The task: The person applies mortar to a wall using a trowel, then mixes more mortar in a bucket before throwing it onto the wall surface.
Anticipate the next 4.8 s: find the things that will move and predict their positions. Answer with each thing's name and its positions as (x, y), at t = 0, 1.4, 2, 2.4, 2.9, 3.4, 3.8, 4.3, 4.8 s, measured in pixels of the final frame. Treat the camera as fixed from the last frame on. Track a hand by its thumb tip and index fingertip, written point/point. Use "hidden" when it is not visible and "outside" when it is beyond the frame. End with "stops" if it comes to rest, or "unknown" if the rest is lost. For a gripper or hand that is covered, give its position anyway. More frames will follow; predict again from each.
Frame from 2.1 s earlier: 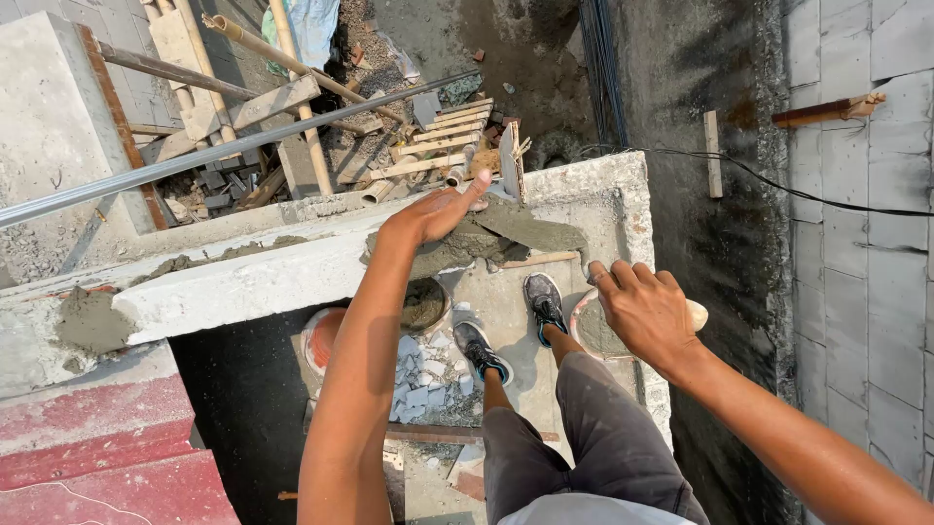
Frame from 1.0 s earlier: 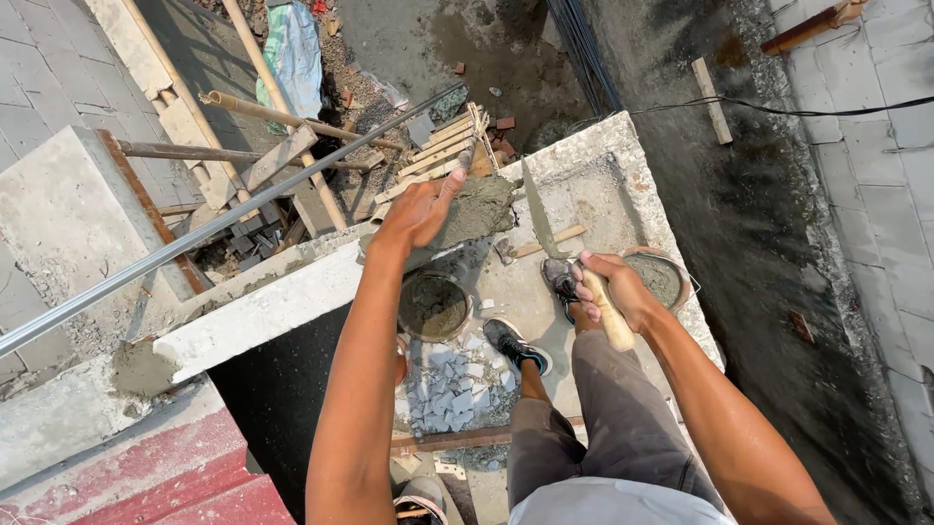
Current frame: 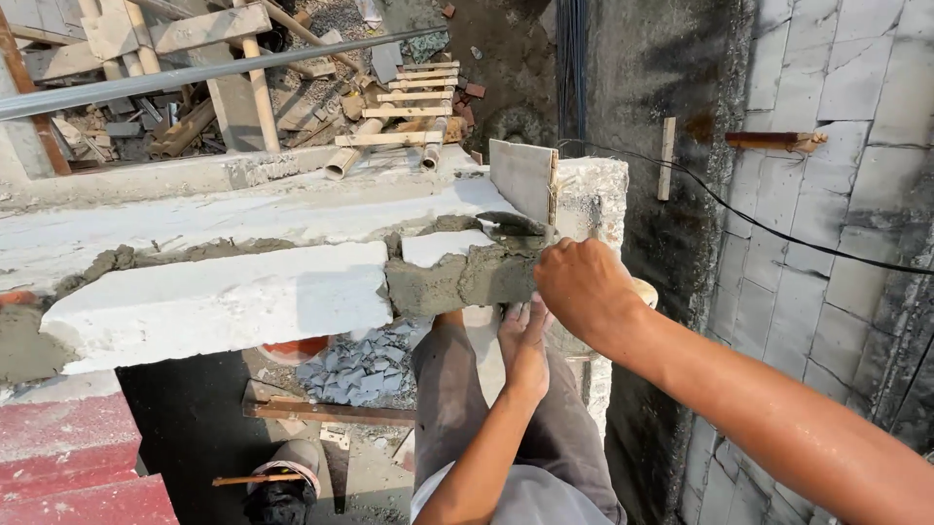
pointed trowel with wooden handle: (546, 245) (525, 243) (503, 238) (473, 431) (586, 460) (583, 508) (630, 365) (692, 468) (643, 419)
left hand: (534, 301)/(539, 292) (488, 322)/(487, 309) (499, 335)/(491, 317) (441, 464)/(409, 452) outside outside outside outside outside
right hand: (565, 278)/(567, 267) (563, 285)/(559, 273) (543, 277)/(525, 238) (513, 480)/(498, 444) (586, 476)/(578, 491) outside/(612, 509) (670, 396)/(672, 394) (725, 498)/(704, 472) (670, 443)/(677, 428)

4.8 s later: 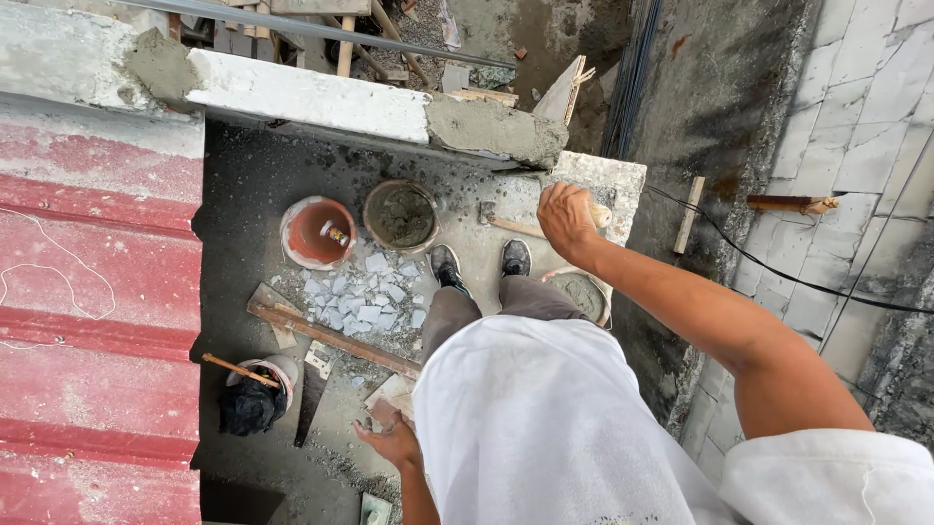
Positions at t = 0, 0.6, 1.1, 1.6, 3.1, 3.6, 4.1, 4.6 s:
pointed trowel with wooden handle: (540, 187) (547, 203) (572, 238) (488, 200) (530, 236) (580, 172) (543, 171) (518, 236)
left hand: (397, 413)/(355, 421) (398, 421)/(362, 428) (451, 240)/(423, 193) (468, 140)/(502, 60) (482, 142)/(516, 55) (490, 138)/(518, 51) (485, 144)/(524, 65) (542, 136)/(551, 89)
right hand: (557, 212)/(562, 197) (572, 228)/(563, 206) (594, 267)/(586, 249) (469, 234)/(470, 228) (542, 252)/(550, 239) (585, 205)/(605, 196) (558, 203)/(567, 195) (504, 236)/(503, 240)

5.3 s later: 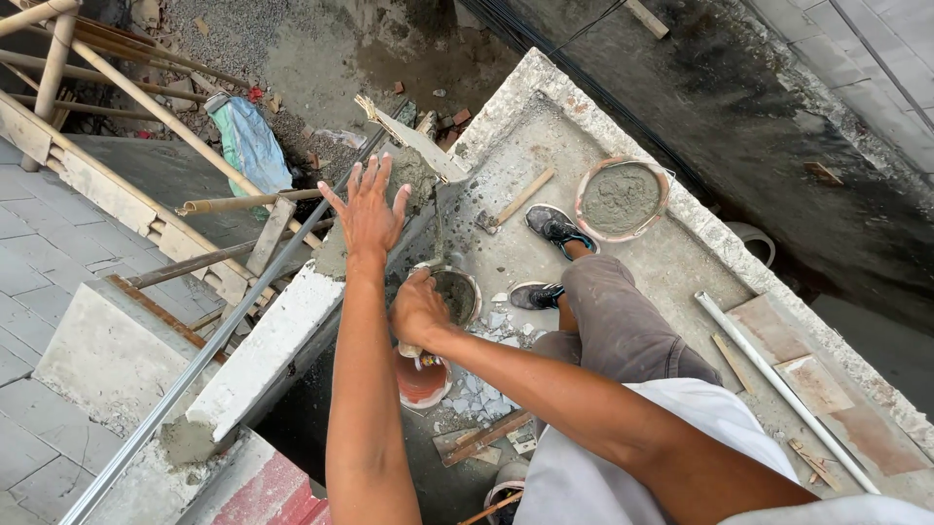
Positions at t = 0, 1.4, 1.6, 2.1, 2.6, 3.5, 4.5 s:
pointed trowel with wooden handle: (433, 265) (458, 135) (392, 186) (471, 198) (342, 280) (439, 299) (443, 289)
left hand: (407, 188)/(386, 155) outside outside outside outside outside (479, 468)/(484, 473)
right hand: (389, 313)/(422, 281) (396, 222)/(383, 209) (331, 272)/(324, 262) (379, 307)/(392, 310) (249, 404)/(268, 401) (381, 428)/(384, 420) (432, 362)/(435, 362)

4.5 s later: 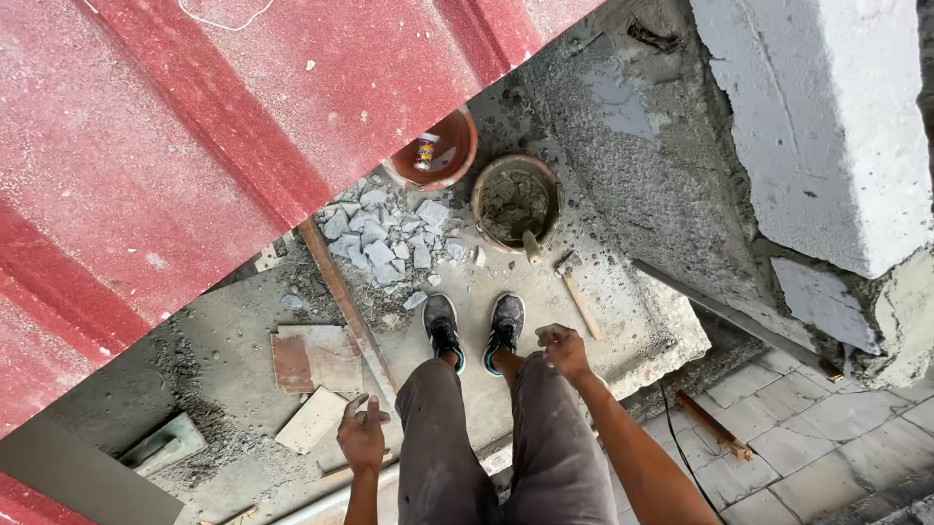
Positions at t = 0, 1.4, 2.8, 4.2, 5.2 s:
pointed trowel with wooden handle: (527, 238) (527, 238) (527, 238) (527, 238) (536, 283)
orange water bucket: (430, 149) (430, 149) (430, 149) (446, 179) (436, 176)
right hand: (542, 336)/(536, 335) (737, 279)/(698, 243) (571, 278)/(575, 275) (570, 290)/(571, 288) (545, 302)/(547, 297)

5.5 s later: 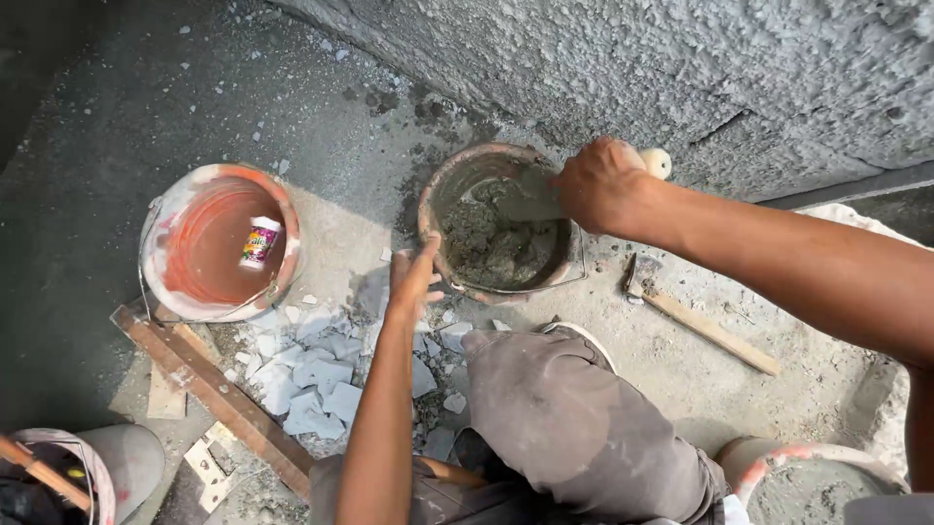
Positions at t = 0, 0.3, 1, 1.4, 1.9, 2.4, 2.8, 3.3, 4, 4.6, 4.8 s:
pointed trowel with wooden handle: (566, 190) (526, 217) (446, 200) (442, 259) (473, 233) (462, 254) (470, 248) (478, 250) (471, 204) (477, 142) (456, 91)
mortar-coated bucket of dark mortar: (499, 223) (484, 228) (413, 243) (417, 262) (439, 252) (438, 247) (428, 235) (445, 223) (429, 218) (432, 239) (424, 231)
left hand: (430, 233)/(405, 245) (437, 233)/(431, 244) (323, 234)/(327, 248) (309, 229)/(317, 247) (309, 227)/(316, 239) (305, 230)/(316, 250) (299, 224)/(307, 240) (317, 237)/(320, 247) (295, 232)/(293, 237) (285, 235)/(289, 239) (280, 230)/(280, 235)
right hand: (594, 211)/(584, 206) (541, 225)/(545, 209) (462, 201)/(465, 196) (439, 275)/(445, 251) (468, 240)/(461, 230) (452, 277)/(434, 254) (459, 264)/(451, 239) (471, 272)/(473, 250) (471, 226)/(477, 213) (453, 158)/(451, 138) (416, 115)/(438, 92)

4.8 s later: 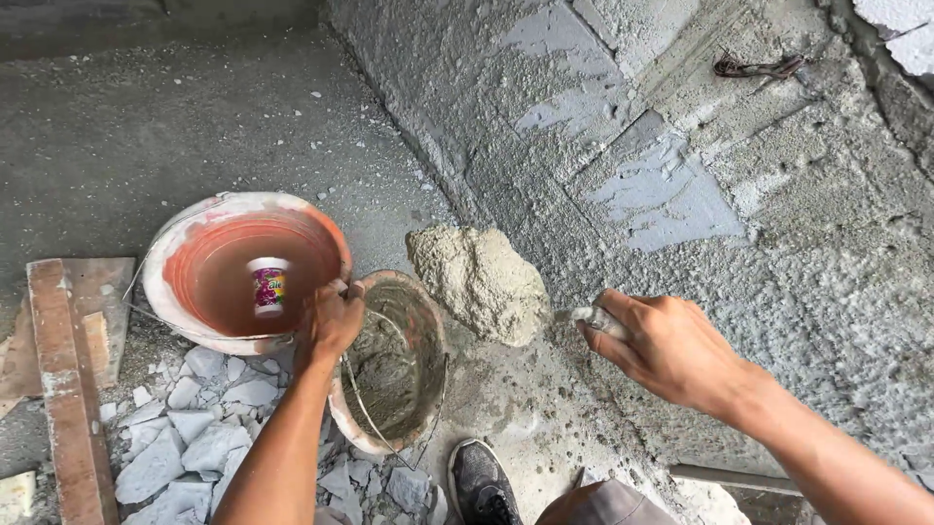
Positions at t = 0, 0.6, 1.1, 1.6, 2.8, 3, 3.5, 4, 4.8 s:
pointed trowel with wooden handle: (552, 316) (734, 157) (484, 344) (460, 412) (643, 242) (709, 60) (796, 127) (656, 207) (456, 416)
mortar-coated bucket of dark mortar: (387, 363) (387, 364) (397, 369) (401, 374) (400, 379) (400, 385) (396, 379) (390, 378) (403, 404)
left hand: (357, 284)/(343, 282) (356, 281)/(349, 286) (366, 299)/(355, 303) (370, 300)/(358, 301) (364, 299)/(349, 295) (365, 301)/(353, 303) (364, 297)/(356, 304) (362, 292)/(349, 297) (377, 334)/(364, 345)
right hand: (589, 335)/(610, 334) (765, 176)/(757, 210) (515, 353)/(499, 339) (479, 421)/(482, 391) (685, 267)/(679, 286) (736, 79)/(726, 118) (793, 152)/(837, 167) (719, 193)/(691, 202) (482, 448)/(481, 447)

